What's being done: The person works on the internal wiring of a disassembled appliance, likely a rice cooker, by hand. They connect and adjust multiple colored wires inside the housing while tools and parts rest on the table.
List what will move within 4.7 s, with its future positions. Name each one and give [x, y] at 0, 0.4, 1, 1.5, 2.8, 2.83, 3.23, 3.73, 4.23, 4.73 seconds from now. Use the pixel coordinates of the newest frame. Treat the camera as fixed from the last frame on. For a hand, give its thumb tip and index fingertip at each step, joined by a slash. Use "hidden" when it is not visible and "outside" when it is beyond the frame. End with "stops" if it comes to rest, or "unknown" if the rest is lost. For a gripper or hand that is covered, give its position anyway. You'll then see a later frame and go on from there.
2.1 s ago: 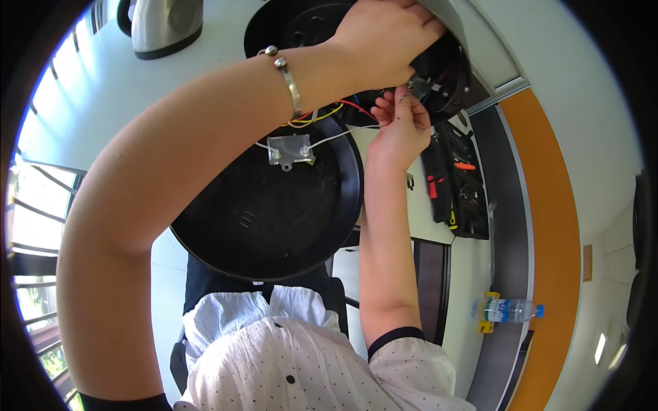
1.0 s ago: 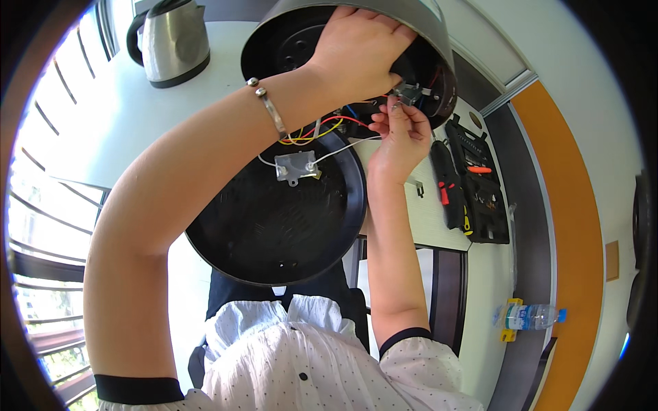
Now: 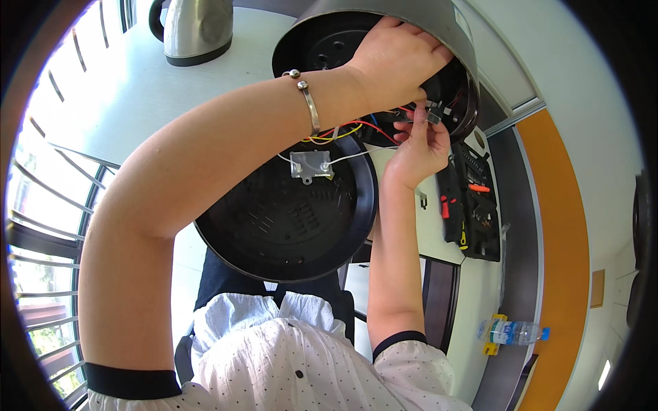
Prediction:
dark gray cooker housing: [378, 62] [378, 59] [376, 61] [377, 61] [382, 54] [384, 53] [407, 56] [410, 64] stops
small metal spring clip: [422, 107] [423, 107] [422, 111] [421, 111] [421, 114] [420, 115] [404, 117] stops
left hand: [421, 86]/[441, 52] [414, 83]/[445, 52] [419, 84]/[449, 50] [418, 85]/[447, 51] [422, 95]/[438, 56] [421, 96]/[436, 57] [413, 87]/[426, 48] [410, 84]/[432, 44] stops
right hand: [423, 107]/[423, 113] [425, 108]/[422, 115] [423, 110]/[420, 118] [421, 111]/[418, 115] [420, 116]/[416, 119] [419, 117]/[416, 119] [402, 113]/[403, 114] [404, 113]/[406, 109] [404, 112]/[405, 109] [405, 111]/[410, 107]

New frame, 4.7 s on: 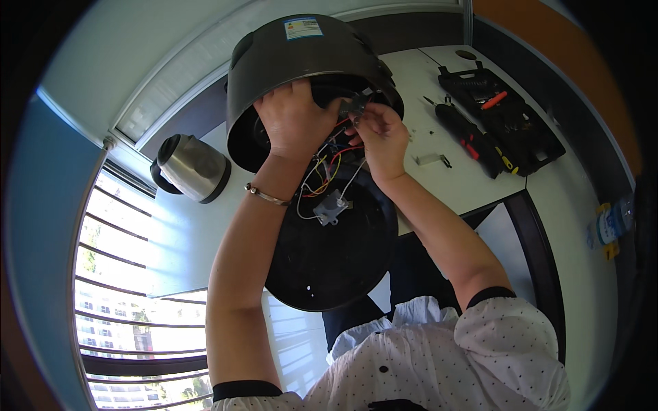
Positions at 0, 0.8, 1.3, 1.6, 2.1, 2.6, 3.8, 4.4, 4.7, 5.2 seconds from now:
dark gray cooker housing: [314, 90] [312, 90] [314, 88] [314, 89] [317, 90] [317, 91] [301, 98] [293, 99] [293, 100] [295, 107]
small metal spring clip: [356, 117] [361, 117] [358, 118] [353, 121] [389, 151] [452, 154] hidden hidden hidden hidden
right hand: [356, 116]/[358, 108] [358, 125]/[361, 117] [356, 125]/[359, 116] [355, 125]/[354, 118] [392, 155]/[388, 148] [457, 156]/[455, 151] [366, 107]/[359, 93] [374, 106]/[366, 94] [370, 106]/[369, 95] [375, 110]/[379, 92]

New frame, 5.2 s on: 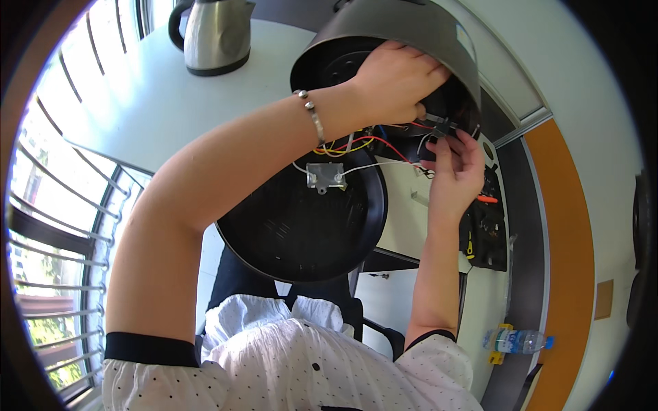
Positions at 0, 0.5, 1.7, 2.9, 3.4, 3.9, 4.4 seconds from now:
dark gray cooker housing: [388, 74] [386, 84] [389, 79] [410, 80] [414, 81] stops
long metal bracket: [419, 198] [419, 198] [419, 198] [419, 198] [417, 200] [414, 201] [405, 197]
left hand: [417, 100]/[443, 69] [422, 91]/[449, 69] [418, 94]/[447, 69] [409, 96]/[433, 60] [402, 89]/[425, 53] [402, 92]/[428, 55] [404, 94]/[429, 56]
right hand: [442, 142]/[454, 133] [426, 158]/[440, 142] [441, 139]/[454, 135] [458, 226]/[460, 220] [428, 216]/[430, 213] [427, 212]/[422, 216] [425, 210]/[417, 210]

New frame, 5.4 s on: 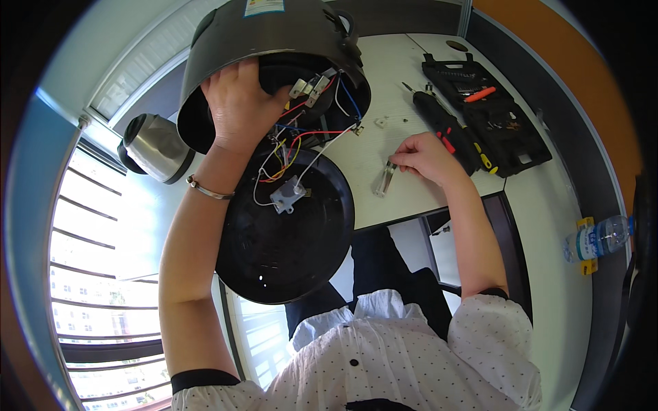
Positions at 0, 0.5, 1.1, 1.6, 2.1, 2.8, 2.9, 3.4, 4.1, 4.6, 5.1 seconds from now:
dark gray cooker housing: [272, 70] [273, 71] [270, 70] [260, 84] [256, 91] [258, 88] [258, 89] [256, 87] [261, 93] stops
long metal bracket: [387, 178] [386, 176] [377, 171] [336, 143] [318, 122] [330, 107] [331, 108] [324, 99] [328, 100] stops
left hand: [284, 86]/[258, 45] [284, 84]/[260, 47] [288, 83]/[265, 47] [295, 84]/[275, 46] [290, 81]/[274, 42] [292, 79]/[276, 36] [291, 79]/[277, 36] [288, 81]/[281, 38] [286, 70]/[280, 35] [292, 73]/[285, 32] [285, 69]/[282, 34]
right hand: [391, 161]/[395, 161] [380, 199]/[391, 183] [390, 187]/[390, 181] [344, 159]/[346, 143] [326, 136]/[330, 124] [348, 119]/[346, 106] [349, 119]/[346, 106] [336, 110]/[343, 107] stops

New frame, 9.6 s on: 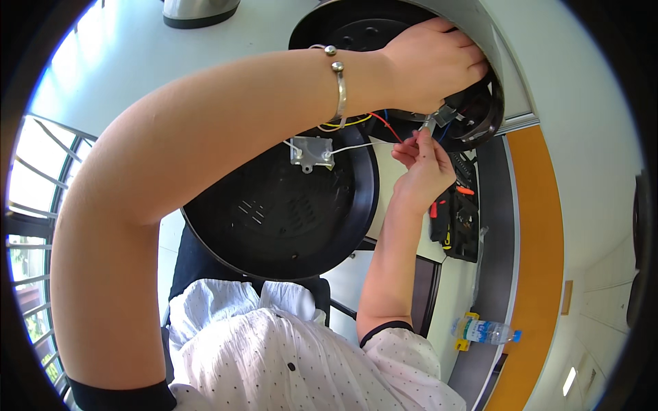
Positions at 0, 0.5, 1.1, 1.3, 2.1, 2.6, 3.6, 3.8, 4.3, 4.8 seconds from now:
dark gray cooker housing: [399, 60] [400, 65] [413, 65] [417, 64] [429, 67] [432, 68] hidden hidden hidden hidden
left hand: [437, 77]/[470, 63] [440, 80]/[468, 65] [445, 78]/[470, 65] [449, 77]/[473, 65] [453, 88]/[477, 70] [455, 94]/[484, 71] unknown

